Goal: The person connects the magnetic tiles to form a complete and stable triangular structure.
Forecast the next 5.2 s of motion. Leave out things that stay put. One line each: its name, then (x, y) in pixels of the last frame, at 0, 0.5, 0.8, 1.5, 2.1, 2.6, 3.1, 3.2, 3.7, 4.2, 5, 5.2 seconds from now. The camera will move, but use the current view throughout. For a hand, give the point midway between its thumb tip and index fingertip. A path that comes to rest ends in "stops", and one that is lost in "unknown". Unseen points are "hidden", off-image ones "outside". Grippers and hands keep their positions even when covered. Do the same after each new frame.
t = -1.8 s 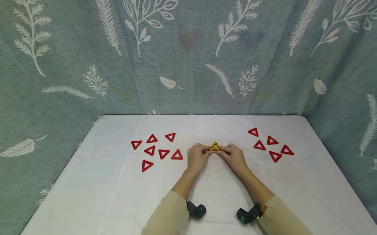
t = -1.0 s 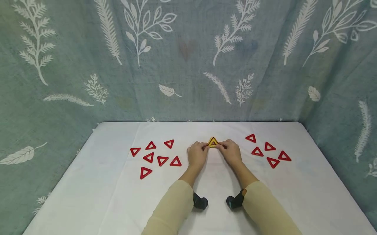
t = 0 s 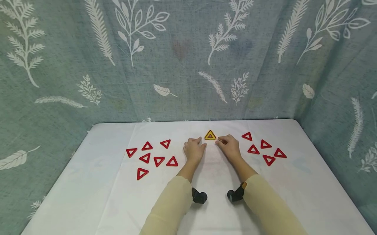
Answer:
red and yellow triangular tile: (172, 162) (172, 162) (172, 162) (172, 162) (172, 162) (175, 165) (180, 170) (181, 170) (186, 171) (195, 173) (203, 176) (205, 176)
red and yellow triangular tile: (269, 160) (269, 160) (269, 160) (269, 160) (269, 160) (268, 161) (263, 165) (262, 166) (252, 169) (241, 171) (225, 176) (220, 176)
left hand: (196, 141) (192, 148) (190, 154) (171, 158) (167, 160) (170, 164) (176, 169) (177, 169) (181, 171) (190, 172) (198, 175) (200, 176)
right hand: (210, 140) (218, 149) (221, 154) (243, 166) (263, 161) (263, 160) (256, 166) (256, 166) (245, 172) (234, 175) (218, 179) (213, 180)

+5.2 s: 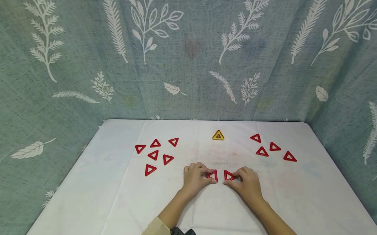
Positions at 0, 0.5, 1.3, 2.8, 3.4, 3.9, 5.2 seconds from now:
red and yellow triangular tile: (150, 170) (150, 170) (150, 170) (150, 170) (150, 170) (149, 172) (169, 180)
left hand: (208, 175) (212, 176) (209, 177) (158, 185) (136, 179) (142, 171) (163, 179)

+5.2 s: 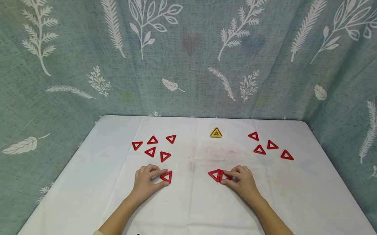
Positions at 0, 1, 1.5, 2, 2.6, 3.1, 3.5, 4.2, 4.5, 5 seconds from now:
red and yellow triangular tile: (167, 177) (183, 179) (195, 180) (205, 181) (208, 179) stops
left hand: (161, 176) (178, 178) (190, 179) (200, 179) (204, 176) (205, 177) (204, 177) (202, 177) (191, 176) (172, 171)

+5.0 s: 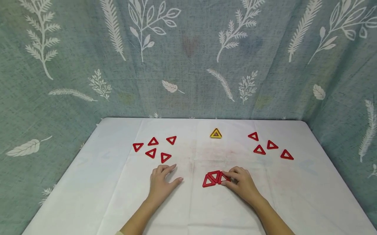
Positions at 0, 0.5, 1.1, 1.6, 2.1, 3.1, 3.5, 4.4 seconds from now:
red and yellow triangular tile: (214, 176) (214, 176) (215, 175) (214, 176) (214, 177) (213, 179) (213, 180) (211, 185)
red and yellow triangular tile: (209, 181) (208, 182) (208, 181) (208, 182) (208, 183) (208, 185) (208, 188) (213, 195)
red and yellow triangular tile: (166, 157) (166, 157) (165, 156) (169, 159) (177, 161) (200, 168) (206, 171) (204, 180)
left hand: (173, 171) (158, 162) (157, 156) (161, 159) (168, 161) (192, 166) (198, 169) (199, 182)

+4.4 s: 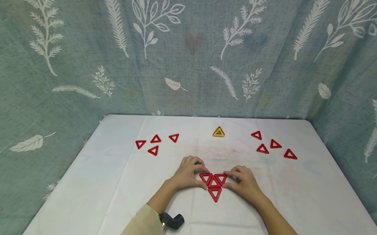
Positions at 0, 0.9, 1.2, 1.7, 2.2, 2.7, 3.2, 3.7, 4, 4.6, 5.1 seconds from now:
red and yellow triangular tile: (214, 183) (216, 177) (215, 177) stops
red and yellow triangular tile: (221, 179) (224, 175) (224, 175) (221, 172) (221, 171) (219, 172) (218, 173) (218, 173) (219, 174) (217, 172) (214, 172)
red and yellow triangular tile: (215, 193) (215, 187) (214, 187) (215, 185) (215, 184) (214, 184) (216, 184) (215, 185) (216, 185) (216, 184) (219, 181)
red and yellow triangular tile: (206, 178) (209, 172) (210, 171) (208, 170) (210, 170) (213, 171) (213, 171) (213, 172) (213, 173) (211, 172) (209, 174)
left hand: (201, 180) (199, 171) (200, 171) (200, 170) (202, 170) (206, 171) (205, 172) (205, 172) (204, 168) (205, 171) (202, 175)

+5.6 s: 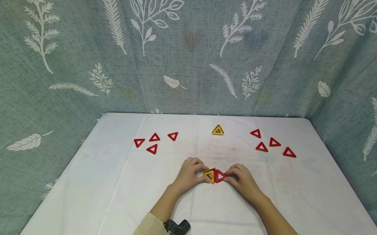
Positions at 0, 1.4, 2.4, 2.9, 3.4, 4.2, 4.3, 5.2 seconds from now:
red and yellow triangular tile: (211, 176) (215, 177) (216, 162) (217, 150) (218, 141) stops
red and yellow triangular tile: (211, 172) (214, 173) (215, 160) (216, 148) (216, 140) stops
red and yellow triangular tile: (220, 176) (218, 175) (219, 160) (220, 148) (220, 140) stops
red and yellow triangular tile: (210, 176) (214, 177) (216, 162) (217, 150) (218, 142) stops
left hand: (202, 175) (205, 177) (206, 162) (207, 151) (207, 141) (205, 140) (203, 142) (191, 153)
right hand: (217, 177) (210, 176) (213, 162) (214, 151) (214, 141) (217, 140) (217, 141) (232, 152)

